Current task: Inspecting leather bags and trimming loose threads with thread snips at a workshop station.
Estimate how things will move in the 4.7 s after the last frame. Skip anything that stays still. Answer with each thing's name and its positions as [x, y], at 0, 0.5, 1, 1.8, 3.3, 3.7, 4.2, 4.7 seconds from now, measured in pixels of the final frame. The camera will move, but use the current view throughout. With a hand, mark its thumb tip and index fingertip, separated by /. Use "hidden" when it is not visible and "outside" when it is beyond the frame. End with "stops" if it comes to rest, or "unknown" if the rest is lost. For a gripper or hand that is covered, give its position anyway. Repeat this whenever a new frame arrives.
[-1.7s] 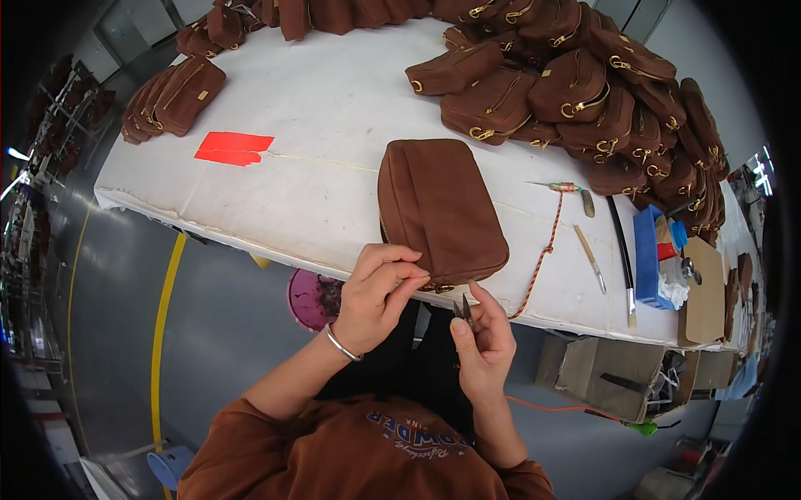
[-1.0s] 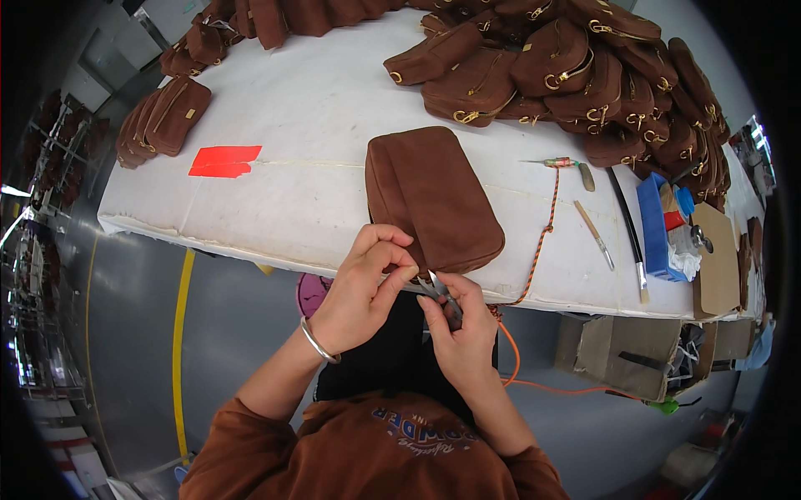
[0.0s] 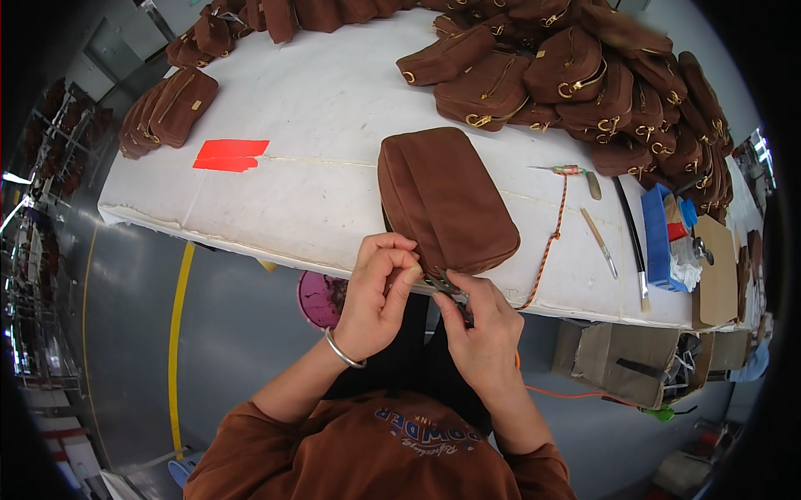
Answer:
black thread snips: [453, 296] [437, 270] [430, 274] [577, 259] [420, 402] hidden hidden [574, 237]
left hand: [414, 271]/[413, 266] [416, 274]/[415, 268] [417, 275]/[415, 271] [417, 307]/[412, 259] [420, 253]/[406, 222] [431, 267]/[411, 189] [430, 275]/[417, 181] [409, 205]/[424, 188]
right hand: [440, 298]/[456, 274] [445, 290]/[455, 266] [448, 294]/[445, 275] [518, 228]/[514, 212] [394, 344]/[408, 326] [479, 250]/[522, 171] [481, 254]/[513, 170] [498, 199]/[502, 192]

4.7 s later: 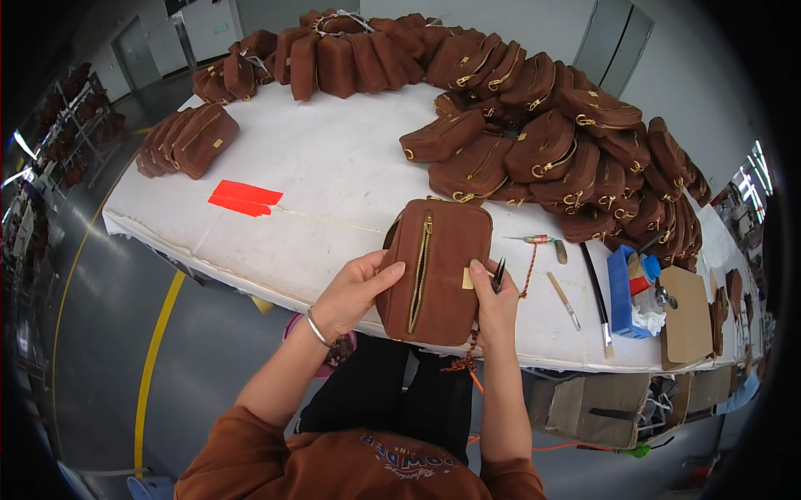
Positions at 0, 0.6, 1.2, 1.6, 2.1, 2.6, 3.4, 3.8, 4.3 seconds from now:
brown leather zip bag: [434, 271] [427, 287] [417, 303] [398, 302] [406, 327] [410, 326] [418, 329] [415, 332] [411, 324]
black thread snips: [498, 276] [485, 292] [471, 299] [484, 278] [457, 283] stops
needle tool with green-tipped handle: [537, 239] [537, 239] [537, 239] [537, 239] [525, 239] [531, 242] [487, 331] [451, 388] [443, 357]
left hand: [401, 265]/[413, 252] [404, 265]/[411, 237] [407, 278]/[414, 261] [369, 268]/[378, 249] [389, 303]/[396, 283] [402, 315]/[408, 293] [418, 332]/[424, 310] [416, 328]/[423, 306] [404, 297]/[412, 278]
right hand: [472, 264]/[477, 258] [463, 290]/[470, 270] [457, 294]/[453, 282] [466, 278]/[477, 268] [526, 236]/[537, 235] [526, 265]/[529, 248] unknown

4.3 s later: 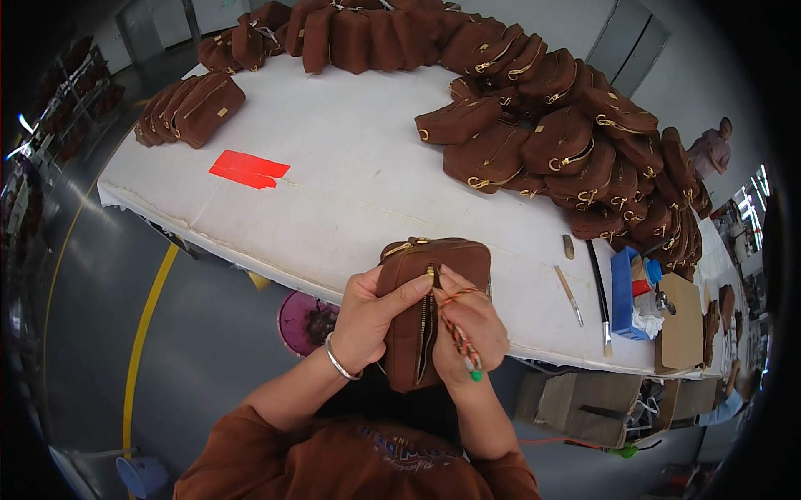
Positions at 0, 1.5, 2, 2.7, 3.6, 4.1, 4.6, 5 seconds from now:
brown leather zip bag: [428, 310] [413, 304] [392, 296] [386, 319] [406, 264] [419, 262] [419, 265] [413, 269]
needle tool with green-tipped handle: [463, 346] [522, 250] stops
left hand: [423, 282]/[431, 263] [398, 286]/[402, 254] [378, 261]/[349, 224] [382, 274]/[374, 280] [349, 272]/[353, 260] [385, 272]/[402, 260] [387, 273]/[405, 286] [372, 266]/[395, 293]
right hand: [436, 294]/[446, 301] [420, 320]/[439, 260] [404, 291]/[408, 239] [406, 257]/[408, 231] [463, 254]/[473, 228] [476, 279]/[475, 248] [451, 288]/[479, 248] [452, 285]/[475, 246]

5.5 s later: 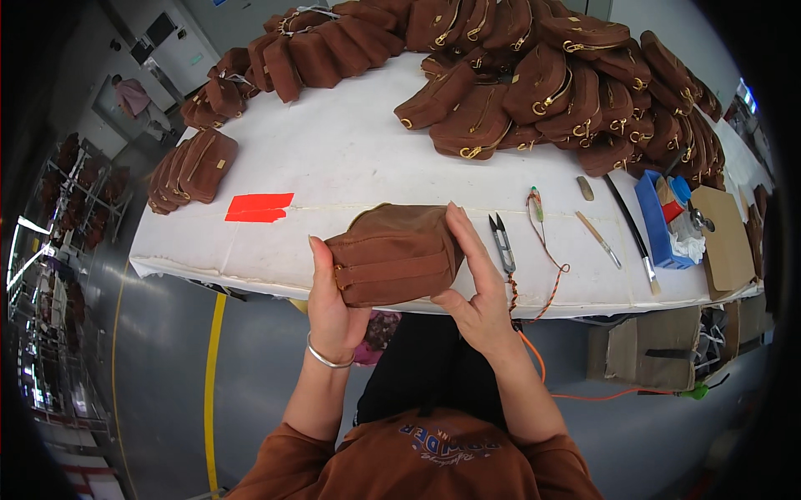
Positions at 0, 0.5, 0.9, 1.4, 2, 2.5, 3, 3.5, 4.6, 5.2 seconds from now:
brown leather zip bag: [394, 255] [409, 260] [410, 257] [408, 262] [376, 251] [361, 239] [382, 254] [366, 267] [400, 264] [413, 249]
left hand: [305, 240]/[366, 220] [318, 236]/[352, 219] [362, 246]/[392, 230] [396, 283]/[406, 245] [339, 252]/[358, 226] [325, 237]/[341, 210] [398, 315]/[413, 264] [413, 281]/[407, 239] [380, 252]/[403, 228] [388, 275]/[406, 260]
right hand: [428, 296]/[454, 212] [434, 283]/[463, 221] [448, 264]/[470, 220] [455, 255]/[459, 232] [472, 260]/[469, 264] [441, 286]/[443, 272] [459, 227]/[443, 219] [410, 265]/[415, 217] [446, 235]/[452, 232] [464, 242]/[469, 237]

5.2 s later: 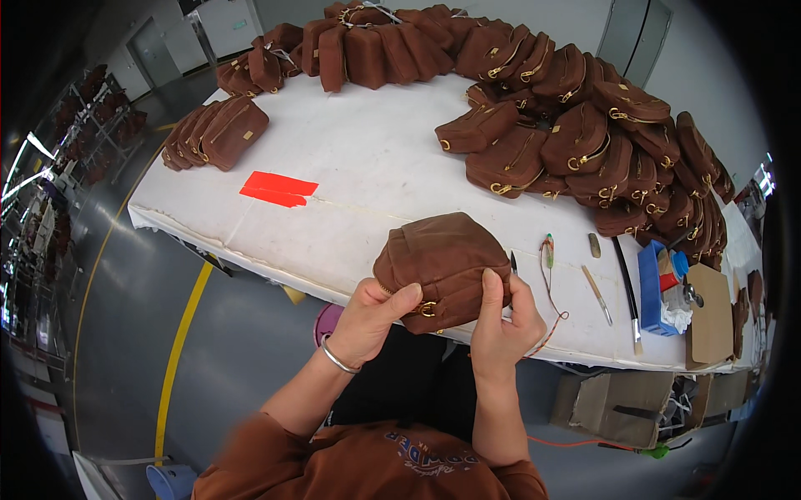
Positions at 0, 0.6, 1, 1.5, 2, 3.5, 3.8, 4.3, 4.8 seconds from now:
brown leather zip bag: [442, 270] [447, 262] [425, 251] [411, 269] [414, 270] [433, 249] [436, 261] [431, 259] [418, 203]
left hand: [414, 289]/[432, 279] [396, 252]/[414, 244] [386, 264]/[403, 235] [335, 243]/[378, 227] [345, 215]/[376, 221] [431, 309]/[431, 268] [405, 271]/[416, 249] [373, 250]/[395, 224] [394, 247]/[414, 221]
right hand: [491, 274]/[495, 270] [512, 274]/[502, 272] [493, 283]/[481, 270] [465, 301]/[480, 257] [472, 322]/[478, 264] [490, 276]/[491, 248] [491, 278]/[491, 257] [481, 304]/[495, 259] [482, 306]/[490, 258]

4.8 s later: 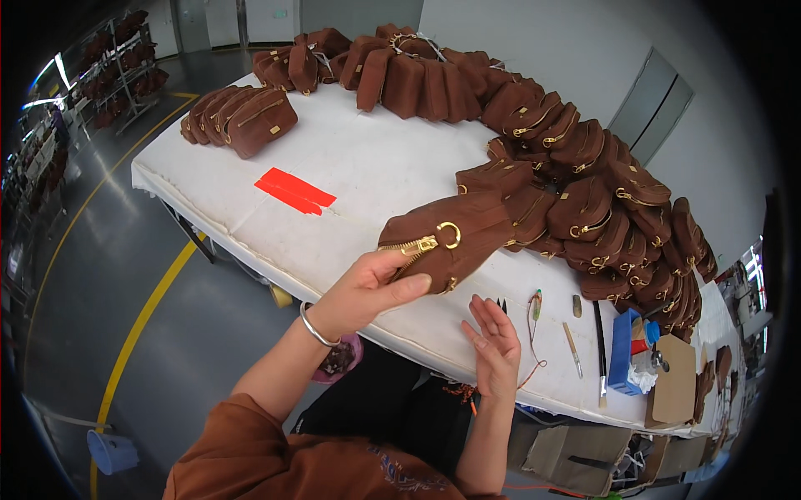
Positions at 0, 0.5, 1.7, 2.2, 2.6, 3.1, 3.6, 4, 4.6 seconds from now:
brown leather zip bag: [448, 240] [447, 275] [436, 295] [438, 311] [435, 313] [346, 178] [276, 131] stops
brown leather zip bag: [493, 177] [493, 177] [493, 177] [493, 177] [493, 177] [493, 177] [493, 177] [493, 177] [455, 227]
left hand: [421, 275]/[439, 255] [424, 318]/[440, 296] [416, 350]/[426, 332] [416, 371]/[425, 362] [402, 328]/[420, 317] [335, 163]/[326, 176] [247, 109]/[244, 99] [452, 156]/[443, 161] [445, 223]/[442, 218]
right hand: [474, 341]/[488, 300] [487, 322]/[494, 300] [441, 369]/[446, 360] [507, 346]/[510, 333] [472, 336]/[484, 313] [462, 328]/[467, 315] [447, 331]/[449, 315] [444, 332]/[446, 315] [453, 324]/[463, 309]

